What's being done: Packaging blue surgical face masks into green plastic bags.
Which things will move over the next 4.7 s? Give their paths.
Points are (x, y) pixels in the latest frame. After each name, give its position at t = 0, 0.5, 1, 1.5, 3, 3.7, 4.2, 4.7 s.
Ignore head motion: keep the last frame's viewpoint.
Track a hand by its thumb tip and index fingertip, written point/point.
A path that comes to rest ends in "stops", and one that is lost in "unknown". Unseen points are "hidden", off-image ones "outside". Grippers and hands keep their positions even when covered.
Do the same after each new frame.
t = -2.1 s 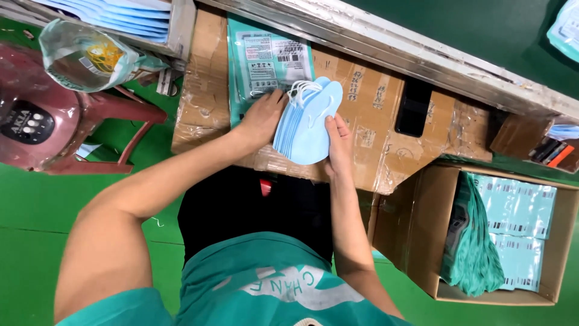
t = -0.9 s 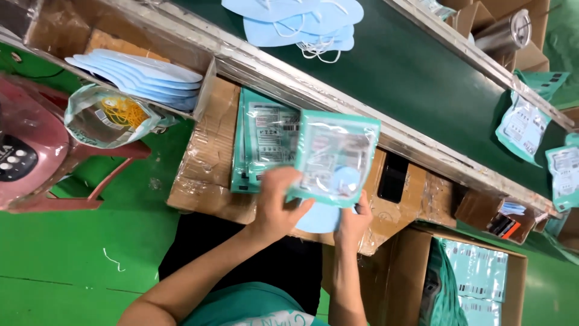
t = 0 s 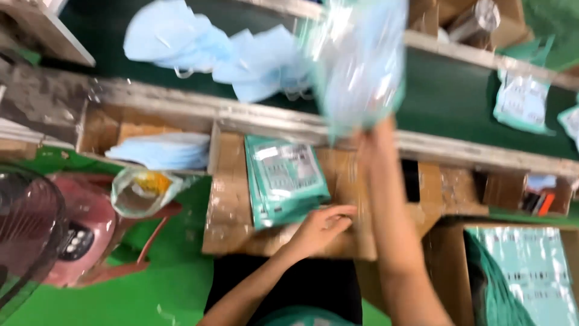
stack of blue face masks: (366, 63) (332, 190) (332, 198) (343, 232) hidden hidden hidden hidden
green plastic mask bag: (357, 63) (337, 191) (329, 196) (342, 227) (503, 128) stops
stack of blue face masks: (262, 63) (262, 63) (262, 63) (262, 63) (407, 211) (367, 218) (363, 213) (359, 210)
left hand: (345, 220)/(348, 204) (327, 197)/(329, 164) (318, 211)/(320, 203) (321, 212)/(320, 206) (381, 213)/(400, 187) (351, 232)/(349, 186) (349, 225)/(348, 195) (325, 215)/(323, 189)
right hand: (375, 95)/(369, 91) (343, 197)/(351, 180) (350, 204)/(359, 187) (366, 202)/(367, 201) (381, 211)/(390, 193) (353, 226)/(386, 195) (361, 226)/(369, 207) (365, 220)/(368, 209)

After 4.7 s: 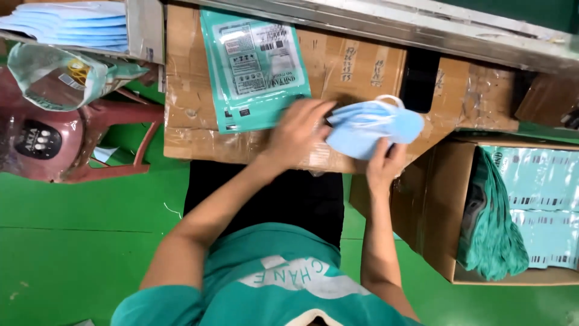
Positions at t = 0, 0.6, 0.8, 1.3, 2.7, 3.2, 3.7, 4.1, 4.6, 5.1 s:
stack of blue face masks: (373, 127) (300, 116) (302, 127) (285, 132) (314, 123) (344, 90) (309, 132) (167, 61) (230, 103) (254, 130)
green plastic mask bag: (258, 65) (258, 70) (271, 69) (246, 81) (275, 67) (322, 84) (303, 133) (150, 41) (234, 92) (258, 123)
left hand: (327, 133)/(325, 100) (280, 104)/(280, 97) (285, 97)/(284, 91) (273, 133)/(263, 115) (295, 122)/(287, 111) (322, 144)/(319, 125) (299, 128)/(303, 100) (79, 39)/(79, 38) (184, 81)/(186, 76) (234, 110)/(234, 104)
right hand: (380, 138)/(386, 125) (315, 107)/(317, 96) (312, 118)/(318, 109) (297, 117)/(314, 93) (319, 151)/(322, 126) (334, 121)/(337, 105) (315, 130)/(327, 117) outside (277, 71)/(277, 62) (286, 113)/(291, 108)

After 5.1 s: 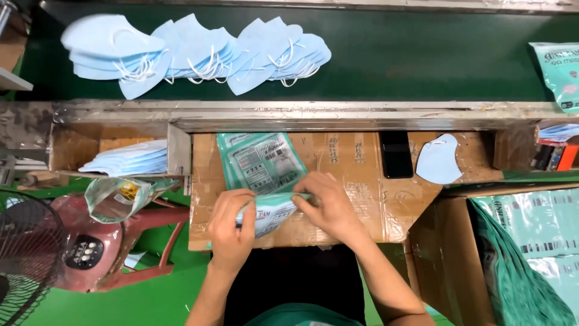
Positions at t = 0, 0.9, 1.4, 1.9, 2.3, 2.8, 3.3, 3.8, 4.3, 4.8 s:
stack of blue face masks: (269, 216) (292, 207) hidden hidden hidden hidden hidden hidden hidden hidden
green plastic mask bag: (270, 210) (294, 204) (509, 95) hidden hidden hidden hidden hidden hidden hidden
stack of blue face masks: (279, 56) (279, 56) (320, 104) (356, 146) (381, 175) (367, 185) (354, 182) (359, 194) (345, 192) (349, 179)
single blue face mask: hidden hidden (376, 97) (433, 131) (450, 163) (445, 166) (445, 166) (436, 154) hidden hidden
left hand: (251, 203)/(251, 199) (265, 189)/(264, 189) unknown
right hand: (291, 199)/(295, 194) (333, 204)/(335, 196) (487, 116)/(519, 100) (458, 140)/(450, 134) (424, 169)/(418, 158) (356, 204)/(372, 175) (405, 192)/(420, 165) (456, 172)/(472, 151) (348, 206)/(358, 176) (366, 180)/(367, 170)

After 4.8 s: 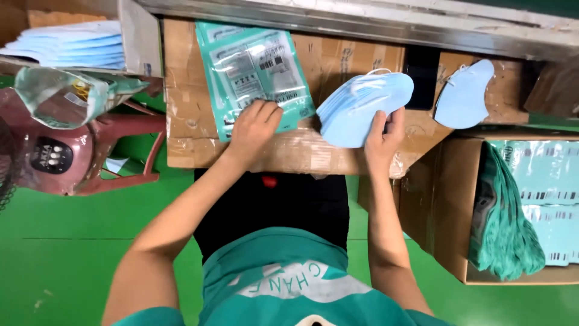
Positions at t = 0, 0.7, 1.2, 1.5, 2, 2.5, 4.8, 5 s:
stack of blue face masks: (364, 109) (304, 132) (313, 118) (299, 100) (308, 118) (318, 157) hidden hidden
green plastic mask bag: (258, 80) (270, 75) (284, 73) (244, 66) (304, 117) (324, 149) hidden hidden
left hand: (275, 119)/(279, 108) (279, 112)/(280, 103) (289, 123)/(286, 107) (280, 118)/(280, 109) (302, 147)/(301, 131) (284, 140)/(285, 135) unknown
right hand: (378, 109)/(382, 97) (308, 124)/(315, 118) (318, 111)/(331, 97) (311, 132)/(305, 124) (325, 137)/(333, 121) (369, 127)/(370, 123) unknown

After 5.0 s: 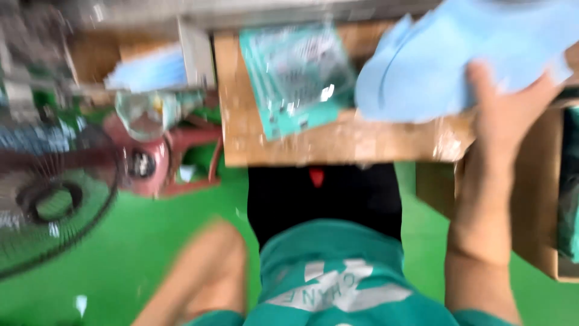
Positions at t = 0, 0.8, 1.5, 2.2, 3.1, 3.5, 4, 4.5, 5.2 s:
stack of blue face masks: (461, 59) (370, 133) (383, 117) (333, 139) (346, 111) (373, 68) (409, 71) (345, 130) (315, 189)
green plastic mask bag: (303, 74) (303, 74) (303, 74) (287, 89) (317, 83) (352, 67) (403, 66) (348, 122) (317, 185)
right hand: (470, 66)/(518, 40) (366, 144)/(398, 97) (396, 125)/(398, 110) (343, 127)/(343, 119) (355, 114)/(368, 97) (375, 98)/(374, 83) (432, 88)/(449, 69) (401, 121)/(419, 98) (354, 158)/(358, 158)

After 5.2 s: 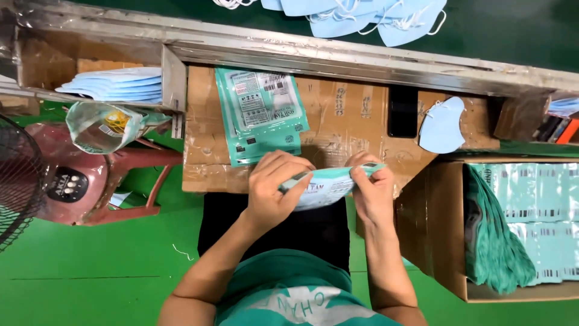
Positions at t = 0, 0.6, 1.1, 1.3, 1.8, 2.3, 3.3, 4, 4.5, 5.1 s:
stack of blue face masks: (324, 190) (567, 44) hidden hidden hidden hidden hidden hidden hidden hidden
green plastic mask bag: (327, 186) (564, 42) hidden hidden hidden hidden hidden hidden hidden hidden
stack of blue face masks: (380, 20) (380, 20) (383, 15) (461, 23) (367, 152) (358, 164) (302, 147) (327, 166) (322, 136) (316, 168)
green plastic mask bag: (262, 104) (262, 104) (262, 104) (262, 104) (262, 104) (262, 104) (269, 108) (306, 121) (294, 122) (309, 161)
left hand: (310, 176)/(308, 172) (312, 155)/(300, 116) (303, 149)/(299, 119) (325, 149)/(318, 114) (351, 156)/(357, 130) (349, 174)/(343, 129) (289, 141)/(290, 129) (298, 159)/(281, 140) (308, 169)/(306, 161) (325, 169)/(323, 148)
right hand: (353, 169)/(355, 171) (496, 52)/(544, 32) outside (499, 3)/(509, 3) (377, 159)/(424, 125) (347, 171)/(385, 131) (314, 142)/(319, 127) (335, 154)/(340, 145) (331, 165)/(327, 158) (339, 176)/(346, 169)

